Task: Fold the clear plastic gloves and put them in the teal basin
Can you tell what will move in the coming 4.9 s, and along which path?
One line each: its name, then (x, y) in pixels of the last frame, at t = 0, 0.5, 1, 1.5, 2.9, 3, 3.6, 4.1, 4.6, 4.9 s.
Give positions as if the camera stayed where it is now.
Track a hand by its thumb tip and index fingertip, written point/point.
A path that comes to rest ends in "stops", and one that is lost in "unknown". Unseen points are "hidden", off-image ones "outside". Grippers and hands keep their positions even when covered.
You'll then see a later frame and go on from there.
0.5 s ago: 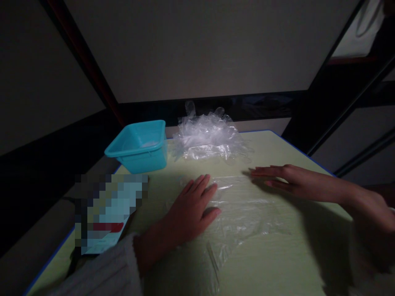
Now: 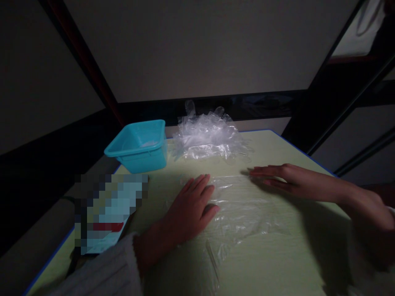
clear plastic glove: (227, 211) (226, 207) (227, 204) (229, 204) (222, 204) (222, 204) (222, 204) (221, 202) (217, 202) (217, 202)
left hand: (216, 207)/(215, 190) (209, 195)/(206, 178) (218, 207)/(224, 196) (226, 239)/(232, 204) (191, 257)/(206, 253) (191, 254)/(205, 253) (197, 265)/(202, 271) (198, 242)/(205, 252) (204, 198)/(206, 206) (205, 195)/(210, 193)
right hand: (262, 181)/(244, 176) (258, 178)/(243, 174) (235, 187)/(222, 176) (229, 193)/(216, 178) (230, 193)/(217, 180) (230, 193)/(217, 179) (231, 193)/(217, 180) (231, 193)/(217, 180) (228, 214)/(213, 192) (227, 206)/(216, 191)

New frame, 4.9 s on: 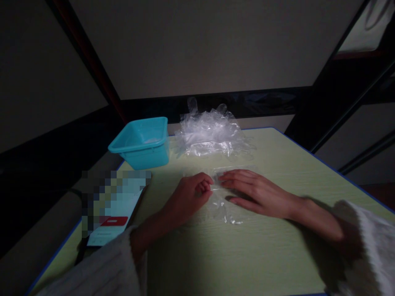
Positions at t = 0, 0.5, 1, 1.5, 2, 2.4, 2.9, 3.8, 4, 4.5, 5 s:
clear plastic glove: (220, 198) (228, 196) (232, 195) (228, 196) (222, 198) (219, 212) (218, 230) (220, 221) (221, 221) stops
left hand: (208, 191)/(213, 190) (223, 215)/(227, 196) (240, 247)/(231, 198) (219, 210)/(220, 180) (203, 192)/(205, 169) (201, 186)/(203, 167) (212, 198)/(218, 175) (195, 184)/(200, 166) (191, 181)/(196, 164) (217, 207)/(219, 183) (216, 203)/(217, 182)
right hand: (230, 202)/(218, 187) (236, 182)/(225, 171) (240, 176)/(231, 168) (253, 178)/(233, 173) (250, 188)/(228, 190) (240, 211)/(221, 216) (244, 242)/(211, 246) (250, 184)/(226, 172) (247, 184)/(226, 171) (232, 189)/(217, 176) (230, 191)/(216, 179)

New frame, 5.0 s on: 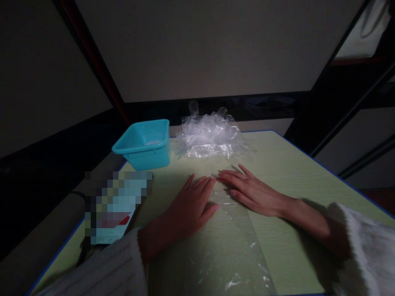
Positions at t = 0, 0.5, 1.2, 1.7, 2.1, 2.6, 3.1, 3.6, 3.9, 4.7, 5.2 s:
clear plastic glove: (222, 222) (222, 220) (219, 214) stops
left hand: (216, 204)/(217, 183) (236, 266)/(246, 222) (200, 187)/(206, 175) (195, 183)/(200, 170) (187, 183)/(199, 169) (191, 188)/(206, 172) (195, 189)/(208, 176) (196, 188)/(208, 178) (197, 187)/(208, 179) (193, 188)/(202, 178) (191, 188)/(201, 182)
right hand: (230, 192)/(216, 180) (230, 193)/(216, 181) (239, 172)/(227, 166) (239, 174)/(228, 169) (238, 178)/(227, 170) (238, 179)/(226, 172) (241, 185)/(225, 183) (241, 185)/(224, 185) (240, 185)/(225, 184) (242, 183)/(224, 181) (243, 182)/(226, 178)

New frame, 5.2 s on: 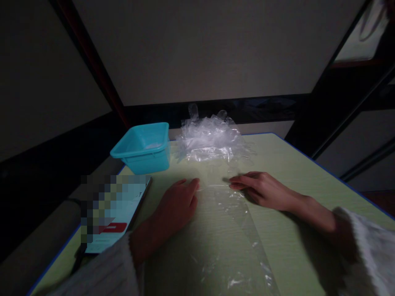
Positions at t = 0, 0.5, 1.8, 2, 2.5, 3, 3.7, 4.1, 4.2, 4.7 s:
left hand: (191, 194)/(201, 187) (192, 193)/(201, 187) (232, 267)/(255, 258) (233, 266)/(256, 256) (233, 265)/(260, 259) (234, 268)/(260, 264) (234, 264)/(262, 259) (194, 190)/(206, 176) (194, 193)/(207, 178) (189, 187)/(196, 170)
right hand: (243, 187)/(226, 183) (253, 186)/(232, 182) (231, 190)/(216, 183) (230, 187)/(216, 181) (239, 183)/(222, 173) (246, 177)/(232, 169) (248, 171)/(235, 162) (237, 221)/(216, 220) (236, 227)/(216, 226) (237, 226)/(218, 231)

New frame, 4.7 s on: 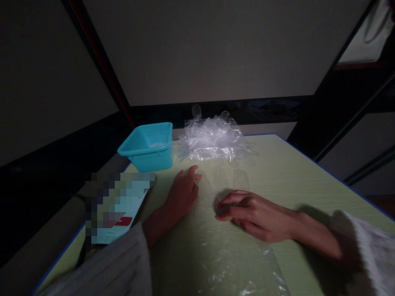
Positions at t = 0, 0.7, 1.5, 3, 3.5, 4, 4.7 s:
clear plastic glove: (221, 225) (223, 222) (222, 224) (222, 202) (222, 197) (224, 192) (222, 181)
left hand: (192, 184)/(199, 168) (192, 184)/(197, 169) (197, 183)/(200, 168) (213, 198)/(216, 202) (203, 179)/(215, 206) (214, 203)/(211, 208) (213, 182)/(203, 189)
right hand: (238, 222)/(219, 226) (239, 218)/(216, 215) (238, 220)/(216, 221) unknown

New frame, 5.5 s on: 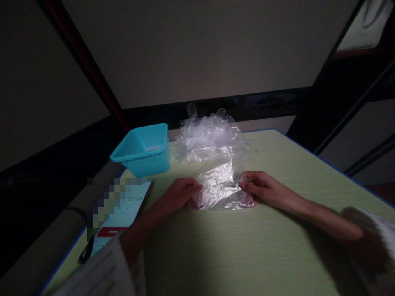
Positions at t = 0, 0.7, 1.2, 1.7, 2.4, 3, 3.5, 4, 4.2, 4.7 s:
left hand: (205, 186)/(200, 195) (200, 189)/(198, 196) (198, 187)/(193, 176) (197, 191)/(201, 171) (198, 198)/(196, 175) (191, 194)/(192, 175) (189, 186)/(189, 169) (190, 190)/(190, 172) (193, 198)/(191, 175) (193, 205)/(192, 175)
right hand: (235, 186)/(242, 190) (235, 186)/(242, 191) (240, 186)/(240, 168) (242, 186)/(232, 181) (243, 185)/(236, 181) (238, 194)/(231, 193) (230, 238)/(216, 224) (232, 213)/(227, 213) (241, 191)/(242, 197) (244, 196)/(245, 191)

